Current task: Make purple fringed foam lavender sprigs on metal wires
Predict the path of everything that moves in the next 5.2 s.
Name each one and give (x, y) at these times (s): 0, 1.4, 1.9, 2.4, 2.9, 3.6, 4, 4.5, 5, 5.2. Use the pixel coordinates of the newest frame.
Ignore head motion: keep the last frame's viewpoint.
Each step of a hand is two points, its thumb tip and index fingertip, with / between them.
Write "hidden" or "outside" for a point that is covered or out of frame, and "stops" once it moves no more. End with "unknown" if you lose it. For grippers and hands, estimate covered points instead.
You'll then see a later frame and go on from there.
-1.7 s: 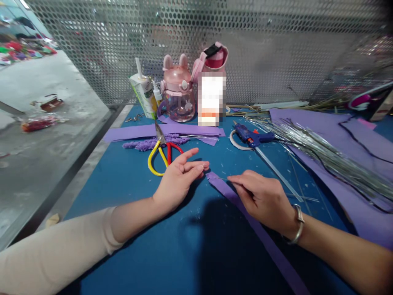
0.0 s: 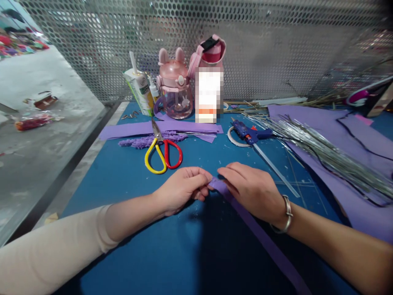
purple fringed foam strip: (258, 230) (258, 224) (260, 229) (248, 226) (250, 225) (262, 221) (271, 224) (259, 249) (264, 235) (266, 236)
left hand: (212, 179)/(212, 183) (217, 188)/(217, 185) (215, 181)/(217, 181) (195, 167)/(203, 158) (209, 171)/(207, 179) (215, 182)/(216, 186) (207, 185)/(219, 177) (204, 161)/(212, 165) (212, 175)/(215, 181) (215, 183)/(215, 188)
right hand: (225, 181)/(220, 178) (225, 187)/(225, 193) (227, 187)/(220, 188) (232, 178)/(226, 174) (232, 177)/(224, 173) (221, 186)/(223, 191) (222, 185)/(225, 190) (227, 183)/(218, 178) (226, 179)/(216, 175) (227, 184)/(218, 181)

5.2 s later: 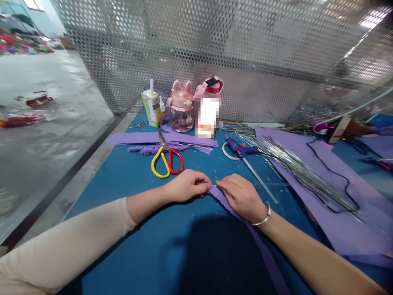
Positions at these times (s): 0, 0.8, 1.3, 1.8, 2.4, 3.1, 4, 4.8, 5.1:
purple fringed foam strip: (252, 231) (255, 235) (236, 224) (238, 222) (230, 218) (230, 220) (227, 217) (231, 221) (232, 223)
blue hot glue gun: (236, 147) (236, 147) (236, 147) (236, 147) (236, 147) (240, 150) hidden (251, 156) (251, 170)
left hand: (213, 186)/(212, 191) (217, 184)/(213, 191) (216, 178)/(212, 184) (214, 184)/(213, 191) (199, 169)/(204, 161) (203, 177)/(208, 174) (204, 180)/(212, 175) (208, 180)/(216, 176) (210, 178)/(217, 174)
right hand: (222, 187)/(215, 185) (221, 187)/(218, 186) (219, 183)/(216, 181) (216, 184)/(217, 189) (238, 172)/(226, 169) (249, 155)/(243, 147) unknown

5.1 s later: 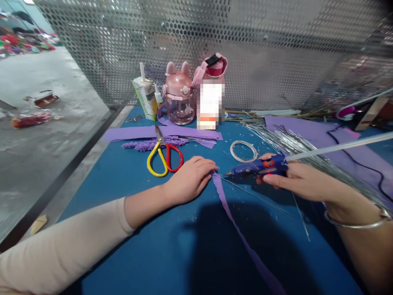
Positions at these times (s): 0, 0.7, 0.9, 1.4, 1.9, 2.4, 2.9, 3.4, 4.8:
purple fringed foam strip: (237, 229) (238, 234) (239, 235) (239, 235) (239, 234) (222, 196) (222, 196) (241, 233) (237, 211)
thin metal wire: (252, 196) (252, 196) (252, 196) (252, 196) (252, 196) (252, 196) (252, 196) (252, 196) (256, 167)
blue hot glue gun: (261, 168) (248, 173) (250, 177) (249, 175) (253, 175) (233, 166) (232, 167) (253, 151) (264, 145)
left hand: (211, 177)/(219, 172) (213, 177)/(216, 176) (213, 177)/(216, 177) (212, 177)/(216, 177) (211, 175)/(213, 175) (269, 222)/(271, 241) (259, 212)/(264, 233) (211, 169)/(216, 166) (205, 146)/(206, 143)
right hand: (262, 179)/(267, 186) (248, 180)/(255, 186) (251, 184)/(263, 191) (250, 182)/(266, 192) (254, 183)/(260, 185) (238, 175)/(231, 160) (236, 178)/(229, 159) (263, 155)/(254, 144) (224, 175)/(216, 172)

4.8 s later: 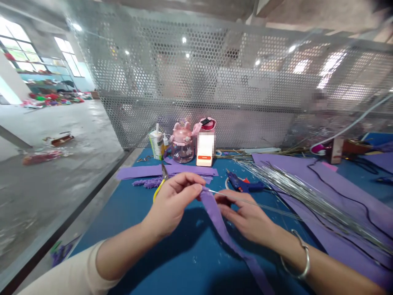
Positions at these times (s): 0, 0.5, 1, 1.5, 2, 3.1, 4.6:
purple fringed foam strip: (227, 238) (247, 246) (247, 256) (253, 248) (253, 251) stops
thin metal wire: (236, 199) (254, 206) (245, 191) (248, 175) (243, 182) (255, 175) (252, 187)
left hand: (201, 185)/(202, 183) (216, 203)/(217, 200) (218, 210)/(220, 203) (216, 199)/(210, 190) (217, 202)/(223, 199) (216, 209)/(222, 204) (219, 205)/(217, 214)
right hand: (217, 207)/(212, 205) (221, 206)/(220, 204) (222, 206)/(222, 210) (225, 207)/(217, 207) (220, 206)/(213, 205) (228, 194)/(227, 200) (230, 192)/(223, 196)

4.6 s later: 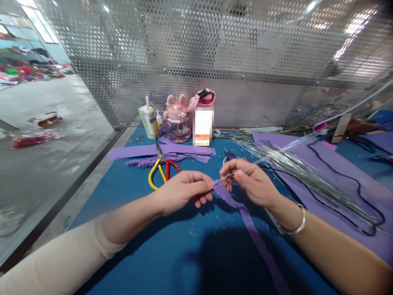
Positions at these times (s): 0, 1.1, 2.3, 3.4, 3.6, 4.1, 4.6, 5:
purple fringed foam strip: (251, 228) (250, 233) (254, 233) (245, 233) (245, 237) (230, 246) (221, 232) (221, 232)
thin metal wire: (252, 165) (250, 173) (251, 162) (246, 183) (240, 175) (232, 205) stops
blue hot glue gun: (233, 157) (233, 157) (233, 157) (233, 157) (233, 157) (233, 157) (241, 162) (259, 156)
left hand: (217, 184)/(214, 192) (215, 190)/(215, 198) (218, 192)/(216, 202) (204, 187)/(208, 180) (197, 184)/(205, 177) (221, 236)/(234, 228) (200, 184)/(200, 186) (197, 184)/(203, 179)
right hand: (230, 170)/(221, 174) (216, 191)/(219, 186) (219, 186)/(218, 190) (269, 177)/(262, 173) (264, 163)/(261, 160) (276, 172)/(267, 170) (250, 170)/(240, 158) (253, 163)/(256, 159)

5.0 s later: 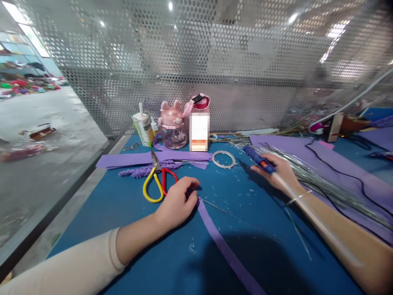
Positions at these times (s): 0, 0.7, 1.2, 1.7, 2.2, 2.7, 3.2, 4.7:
purple fringed foam strip: (225, 247) (228, 249) (228, 248) (227, 248) (229, 248) (225, 243) (220, 235) (239, 252)
thin metal wire: (233, 216) (233, 216) (233, 216) (233, 216) (233, 216) (233, 216) (231, 199) hidden
blue hot glue gun: (260, 160) (231, 195) (231, 197) (229, 197) (229, 197) (246, 156) (231, 157) (229, 160)
left hand: (196, 193)/(201, 187) (197, 195)/(203, 184) (198, 195)/(204, 186) (198, 196)/(204, 187) (197, 196)/(204, 188) (194, 196)/(204, 187) (197, 195)/(205, 190) (205, 192)/(208, 195)
right hand: (253, 167)/(256, 162) (236, 202)/(230, 198) (237, 205)/(232, 199) (234, 202)/(232, 200) (235, 204)/(232, 200) (254, 168)/(245, 154) (242, 161)/(229, 148) (218, 204)/(214, 205)

